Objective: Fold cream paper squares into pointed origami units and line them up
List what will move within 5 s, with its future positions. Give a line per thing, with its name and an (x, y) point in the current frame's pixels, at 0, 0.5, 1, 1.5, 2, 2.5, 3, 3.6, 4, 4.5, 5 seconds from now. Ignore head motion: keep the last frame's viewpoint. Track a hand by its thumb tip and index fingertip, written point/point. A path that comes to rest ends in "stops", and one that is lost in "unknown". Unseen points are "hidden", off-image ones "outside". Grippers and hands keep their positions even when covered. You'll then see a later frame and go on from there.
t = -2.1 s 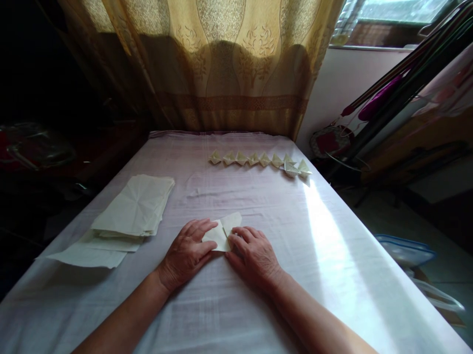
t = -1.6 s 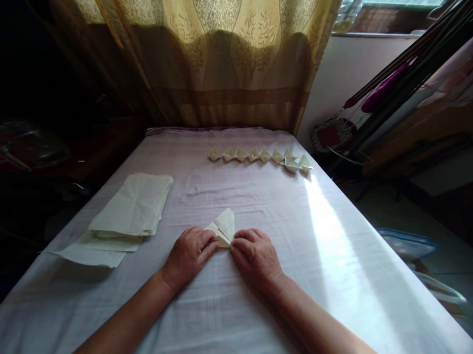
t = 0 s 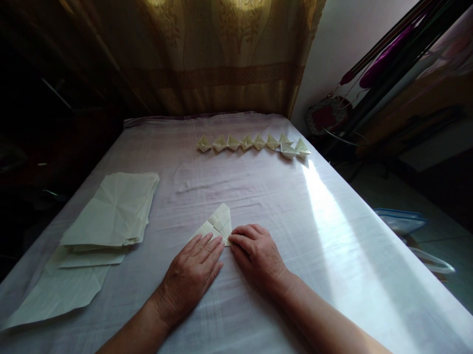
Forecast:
left hand: (220, 261)/(227, 245) (212, 249)/(217, 238) (210, 239)/(214, 234) (209, 238)/(213, 232) (208, 240)/(214, 234) (208, 240)/(214, 232) (213, 241)/(211, 226) (208, 238)/(208, 231) (207, 237)/(209, 227) (208, 240)/(215, 232) (203, 229)/(212, 219)
right hand: (233, 244)/(226, 241) (234, 244)/(226, 240) (237, 244)/(226, 240) (231, 241)/(227, 241) (230, 240)/(228, 240) (229, 240)/(230, 242) (229, 241)/(230, 242) (231, 243)/(230, 245) (229, 241)/(226, 238) (230, 240)/(225, 236) (237, 230)/(223, 223)

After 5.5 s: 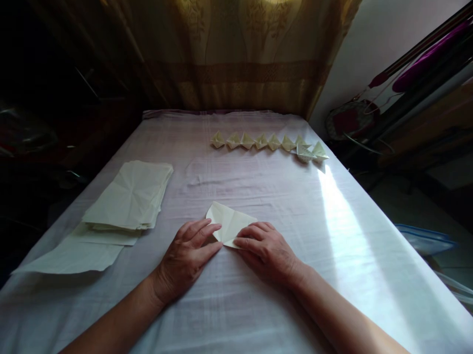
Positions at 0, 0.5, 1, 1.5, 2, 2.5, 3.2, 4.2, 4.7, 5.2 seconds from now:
partly folded cream origami paper: (228, 224) (223, 221) (220, 221) (221, 221) (220, 221) (220, 221) (219, 220) (224, 223) (222, 223) (229, 239)
left hand: (212, 249)/(224, 248) (211, 247)/(224, 245) (213, 249)/(224, 245) (216, 248)/(228, 240) (215, 248)/(227, 242) (216, 247)/(227, 242) (216, 250)/(227, 243) (212, 251)/(223, 248) (196, 225)/(208, 224) (217, 258)/(223, 254)
right hand: (240, 248)/(233, 245) (240, 230)/(241, 234) (238, 227)/(241, 231) (238, 226)/(241, 230) (238, 227)/(241, 230) (237, 225)/(241, 230) (233, 230)/(239, 228) (252, 225)/(253, 225) (238, 238)/(233, 236) (234, 260)/(230, 261)

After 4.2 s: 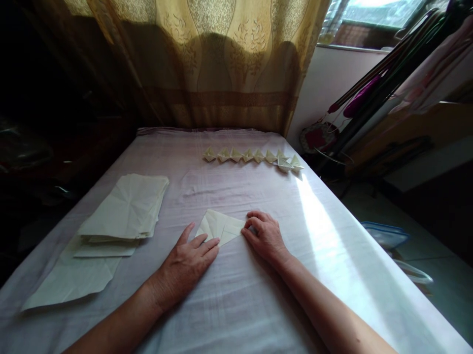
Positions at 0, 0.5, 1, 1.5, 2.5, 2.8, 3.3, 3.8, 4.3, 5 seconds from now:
partly folded cream origami paper: (220, 228) (218, 228) (225, 241) (225, 238) (227, 232) (220, 221) stops
left hand: (210, 253)/(219, 251) (194, 231)/(205, 230) (215, 259)/(220, 256) (212, 244)/(215, 235) (216, 234)/(219, 226) (209, 224)/(212, 216) (212, 224)/(212, 216) (213, 226)/(217, 228) (213, 234)/(219, 230) (215, 236)/(223, 229)
right hand: (245, 229)/(245, 229) (233, 241)/(229, 240) (230, 261)/(227, 262) (232, 257)/(230, 258) (230, 252)/(225, 249) (224, 241)/(219, 236) (227, 243)/(218, 239) (228, 243)/(218, 239) (227, 241)/(218, 238) (235, 240)/(225, 240)

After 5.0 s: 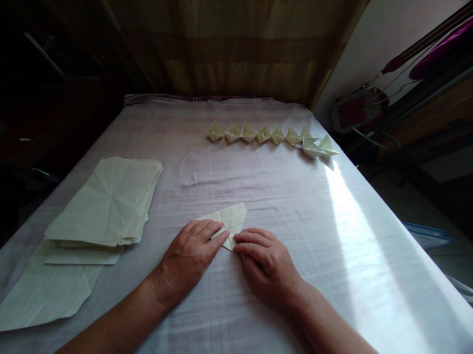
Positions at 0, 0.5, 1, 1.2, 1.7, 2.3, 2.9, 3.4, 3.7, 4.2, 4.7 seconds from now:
left hand: (219, 244)/(230, 234) (220, 241)/(229, 232) (216, 233)/(218, 216) (214, 230)/(218, 216) (215, 229)/(219, 216) (213, 228)/(216, 214) (221, 271)/(235, 243) (217, 270)/(230, 240) (202, 251)/(214, 227) (225, 277)/(234, 243) (217, 247)/(217, 221)
right hand: (245, 251)/(232, 251) (244, 253)/(230, 252) (243, 256)/(230, 254) (243, 255)/(231, 254) (239, 257)/(228, 254) stops

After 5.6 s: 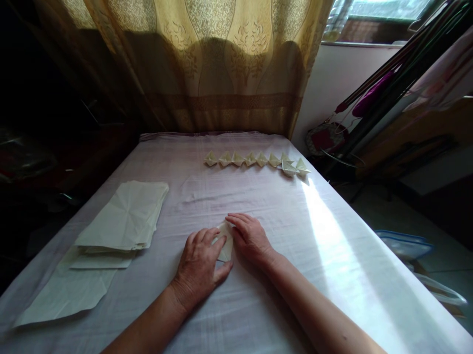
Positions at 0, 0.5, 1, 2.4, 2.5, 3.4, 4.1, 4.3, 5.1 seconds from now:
left hand: (228, 258)/(227, 240) (209, 247)/(221, 240) (210, 242)/(220, 239) (211, 265)/(216, 250) (208, 260)/(213, 250) (206, 247)/(211, 243) (212, 244)/(216, 243) (208, 240)/(210, 239) (201, 236)/(202, 231)
right hand: (234, 228)/(224, 220) (240, 236)/(237, 242) (237, 235)/(230, 236) (231, 254)/(226, 247) (230, 254)/(226, 249) (230, 255)/(226, 250) (228, 241)/(229, 246) (228, 237)/(233, 244) (231, 232)/(241, 242)

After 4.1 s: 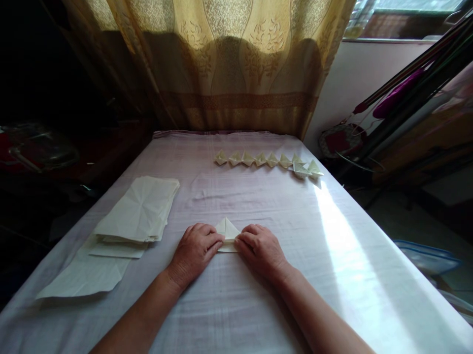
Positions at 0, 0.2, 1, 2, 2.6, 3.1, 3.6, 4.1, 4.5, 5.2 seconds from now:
partly folded cream origami paper: (227, 236) (227, 236) (226, 237) (225, 237) (227, 234) (227, 236) (229, 237) (232, 239) (229, 242) (243, 221)
left hand: (221, 242)/(225, 241) (217, 237)/(218, 236) (210, 233)/(211, 229) (204, 233)/(211, 232) (217, 246)/(230, 238) (198, 244)/(216, 239) (223, 235)/(216, 236) (226, 232)/(230, 226) (225, 233)/(229, 230) (235, 219)/(229, 207)
right hand: (237, 239)/(237, 244) (237, 236)/(241, 243) (240, 231)/(249, 241) (243, 232)/(246, 237) (234, 235)/(243, 237) (251, 235)/(253, 236) (246, 239)/(246, 233) (247, 239)/(245, 230) (249, 239)/(249, 220) (260, 229)/(252, 227)

